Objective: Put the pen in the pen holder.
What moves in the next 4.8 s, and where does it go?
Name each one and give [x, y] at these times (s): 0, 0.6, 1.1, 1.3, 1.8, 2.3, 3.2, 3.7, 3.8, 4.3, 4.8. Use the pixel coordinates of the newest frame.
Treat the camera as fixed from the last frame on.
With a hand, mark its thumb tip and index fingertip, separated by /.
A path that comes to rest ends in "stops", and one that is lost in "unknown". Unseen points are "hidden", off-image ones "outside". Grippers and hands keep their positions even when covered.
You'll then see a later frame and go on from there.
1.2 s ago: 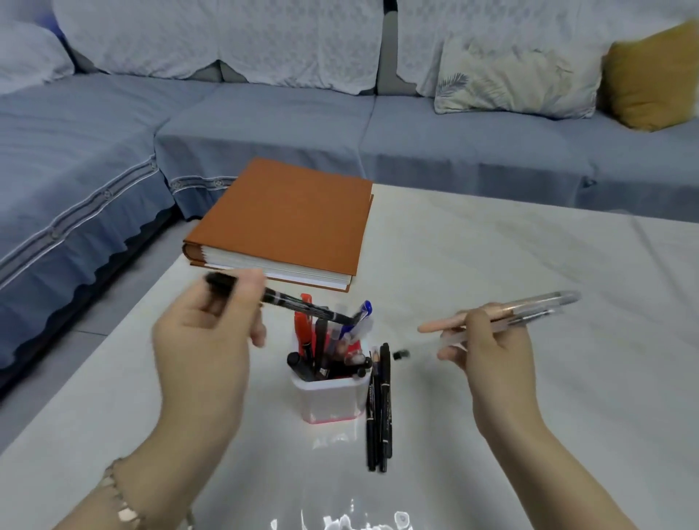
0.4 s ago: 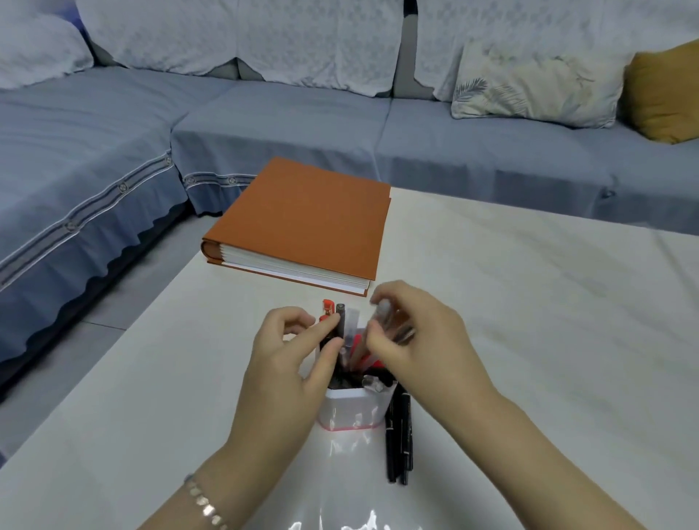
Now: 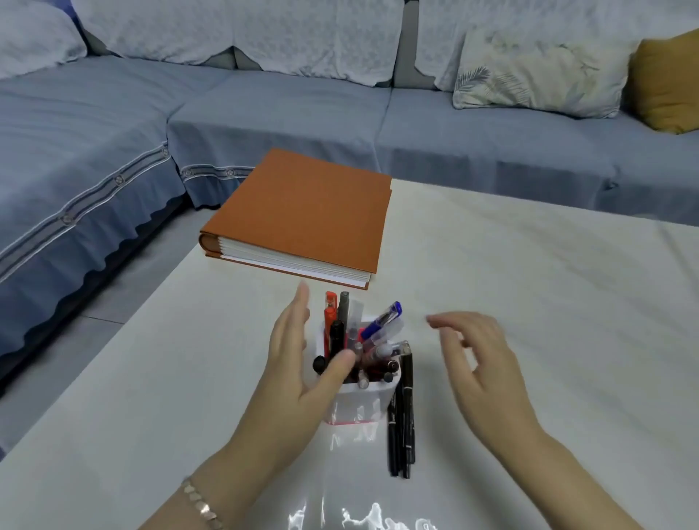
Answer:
pair of black markers: [406, 415] [435, 428] [486, 293] [393, 326] [369, 348] stops
black marker pen: [393, 428] [393, 428] [393, 428] [393, 428] [393, 428] [393, 428] [443, 394] [306, 299] [299, 300] [340, 339] [342, 344]
black pencil with wooden tip: hidden [407, 414] [407, 414] [407, 414] [407, 414] [403, 396] [431, 362] [478, 315] [489, 305] [390, 352] hidden
left hand: [355, 344]/[313, 283] [384, 404]/[348, 308] [379, 402]/[345, 315] [380, 402]/[350, 318] [385, 402]/[352, 314] [388, 409]/[355, 320] [415, 366]/[434, 359] [332, 305]/[327, 290] [322, 307]/[278, 241] [339, 344]/[344, 306] [361, 397]/[345, 311]
right hand: [438, 328]/[418, 319] [416, 401]/[437, 398] [442, 284]/[456, 274] [377, 308]/[381, 322] [353, 321]/[340, 291] [382, 411]/[405, 390] [424, 346]/[428, 401] [449, 316]/[451, 313] [450, 301]/[485, 248] [404, 355]/[387, 317] [377, 395]/[389, 336]

